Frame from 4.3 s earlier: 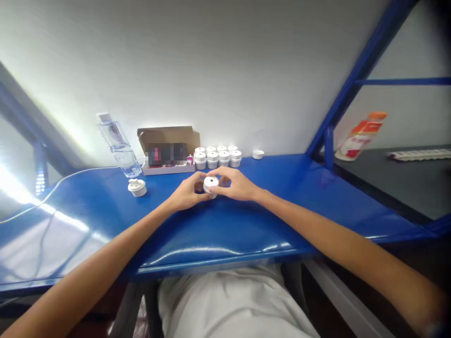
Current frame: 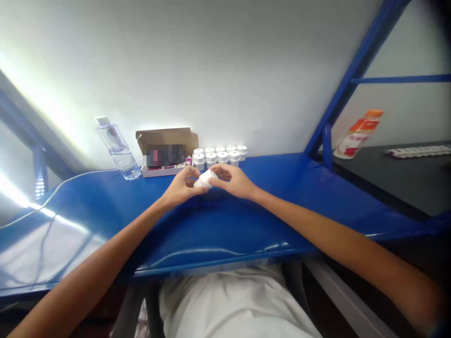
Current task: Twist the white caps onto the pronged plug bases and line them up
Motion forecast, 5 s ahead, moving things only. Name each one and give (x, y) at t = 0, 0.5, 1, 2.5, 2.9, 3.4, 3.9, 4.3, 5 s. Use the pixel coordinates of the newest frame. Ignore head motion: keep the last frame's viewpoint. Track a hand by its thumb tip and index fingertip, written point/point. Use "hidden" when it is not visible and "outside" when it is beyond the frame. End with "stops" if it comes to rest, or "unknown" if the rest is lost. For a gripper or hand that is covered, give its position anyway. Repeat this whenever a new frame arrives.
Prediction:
white plug cap: (210, 177) (211, 181) (212, 180) (212, 180) (215, 184) (218, 180) (247, 154) stops
white pronged plug base: (201, 183) (200, 183) (201, 182) (200, 181) (204, 184) (207, 183) (247, 161) stops
left hand: (210, 192)/(201, 177) (205, 182)/(204, 182) (206, 184)/(204, 180) (204, 175)/(203, 182) (211, 190)/(206, 179) (214, 193)/(213, 183) (205, 191)/(204, 191) stops
right hand: (209, 181)/(209, 174) (213, 191)/(213, 175) (210, 185)/(210, 176) (210, 192)/(209, 176) (211, 174)/(210, 183) (214, 170)/(217, 185) (245, 164)/(251, 157) (244, 164)/(251, 156) (232, 175)/(230, 174)

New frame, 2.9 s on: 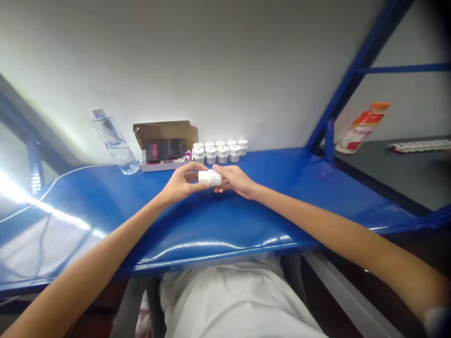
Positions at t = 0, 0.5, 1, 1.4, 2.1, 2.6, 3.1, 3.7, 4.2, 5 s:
white plug cap: (216, 178) (218, 174) (248, 148) stops
white pronged plug base: (204, 178) (207, 177) (247, 156) stops
left hand: (211, 185)/(206, 173) (214, 188)/(213, 178) (205, 186)/(203, 185) (203, 186)/(202, 186) (205, 186)/(203, 183) (209, 190)/(204, 174) unknown
right hand: (211, 169)/(210, 177) (213, 164)/(217, 179) (246, 158)/(251, 151) (244, 158)/(251, 150) (232, 170)/(230, 169) (221, 187)/(213, 170) (221, 191)/(211, 171) stops

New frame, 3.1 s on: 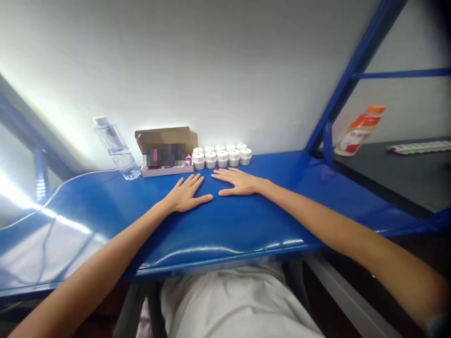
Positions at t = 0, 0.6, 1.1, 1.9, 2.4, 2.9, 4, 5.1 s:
white plug cap: (245, 152) (245, 152) (245, 152) (245, 152) (245, 152) (245, 152) (243, 154) (218, 183)
white pronged plug base: (245, 161) (245, 161) (245, 161) (245, 161) (245, 161) (245, 161) (243, 162) (209, 185)

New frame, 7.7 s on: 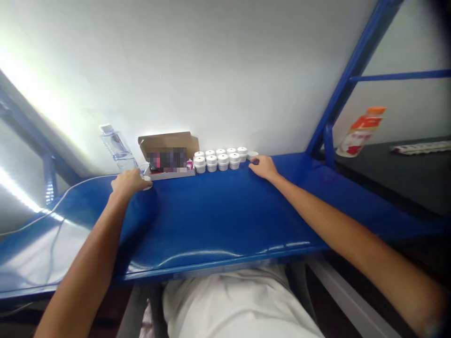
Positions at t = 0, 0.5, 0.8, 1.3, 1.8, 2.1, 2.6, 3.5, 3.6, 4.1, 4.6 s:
white plug cap: (242, 150) (242, 150) (242, 150) (244, 154) (246, 158) (247, 160) (225, 180) (228, 167) (239, 163) (256, 159) (256, 160)
white pronged plug base: (242, 158) (242, 158) (242, 158) (245, 160) (236, 167) (230, 172) (218, 184) (200, 178) (195, 179) (194, 185) (177, 179)
left hand: (151, 184)/(141, 180) (148, 185)/(137, 179) (148, 185)/(134, 175) (149, 176)/(133, 175) (151, 168)/(140, 170) (151, 167)/(142, 169) (213, 194)/(208, 176) (198, 177)/(195, 179) (196, 183)/(191, 179) (197, 190)/(188, 182) (181, 184)/(175, 177)
right hand: (251, 165)/(250, 163) (244, 169)/(242, 149) (243, 168)/(241, 149) (244, 164)/(244, 151) (244, 167)/(242, 154) (243, 166)/(248, 158) (221, 171)/(222, 178) (228, 174)/(225, 162) (236, 168)/(238, 160) (252, 164)/(260, 159) (242, 169)/(241, 152)

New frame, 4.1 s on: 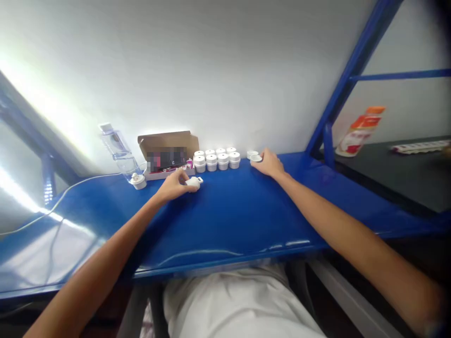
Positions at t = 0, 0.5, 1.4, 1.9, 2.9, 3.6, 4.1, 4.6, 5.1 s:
white pronged plug base: (194, 184) (177, 178) (154, 177) (150, 180) stops
white plug cap: (235, 156) (235, 156) (232, 173) (218, 188) (239, 163) hidden hidden (243, 155) (243, 155)
white pronged plug base: (235, 164) (235, 164) (227, 180) (211, 193) hidden (189, 183) (166, 179) stops
white plug cap: (231, 149) (231, 149) (231, 149) (231, 149) (231, 149) (231, 149) (234, 157) (217, 190) (223, 166)
white pronged plug base: hidden hidden (232, 158) (232, 158) (232, 158) (232, 158) (234, 163) (208, 193) (192, 179)
left hand: (197, 189)/(188, 182) (181, 184)/(175, 176) (163, 179)/(155, 169) (219, 193)/(213, 186) unknown
right hand: (252, 163)/(260, 158) (242, 168)/(241, 151) (223, 170)/(232, 176) (211, 175)/(216, 191) (237, 170)/(240, 167) (234, 174)/(233, 160) (234, 163)/(231, 154) (211, 178)/(215, 190) (225, 174)/(219, 165)

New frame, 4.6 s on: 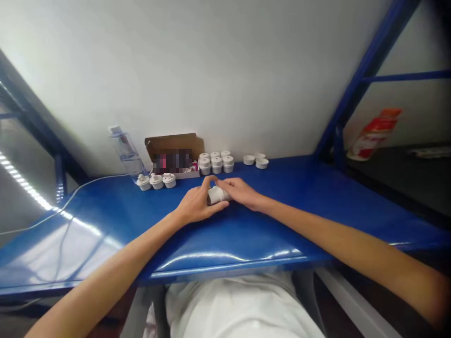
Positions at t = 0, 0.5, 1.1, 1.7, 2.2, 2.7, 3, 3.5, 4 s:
white plug cap: (222, 192) (229, 168) (251, 163) stops
white pronged plug base: (214, 196) (198, 181) (200, 181) (191, 182) (180, 180) stops
white plug cap: (228, 161) (228, 161) (228, 161) (228, 161) (233, 176) (221, 187) (215, 181) (238, 170) (238, 168)
white pronged plug base: (228, 168) (228, 168) (228, 168) (228, 168) (232, 185) (213, 190) (204, 182) (201, 183) (195, 183)
left hand: (226, 207)/(220, 182) (198, 170)/(199, 180) (206, 179)/(200, 179) (197, 187)/(198, 177) (187, 183)/(177, 177) (220, 194)/(214, 179) (212, 180)/(207, 184) (204, 188)/(205, 178) (200, 187)/(193, 182)
right hand: (216, 180)/(220, 192) (231, 177)/(225, 168) (250, 167)/(254, 159) (241, 170)/(239, 157) (228, 179)/(229, 172) (216, 173)/(220, 188) (214, 181)/(213, 180) (238, 172)/(242, 167) (233, 178)/(236, 177)

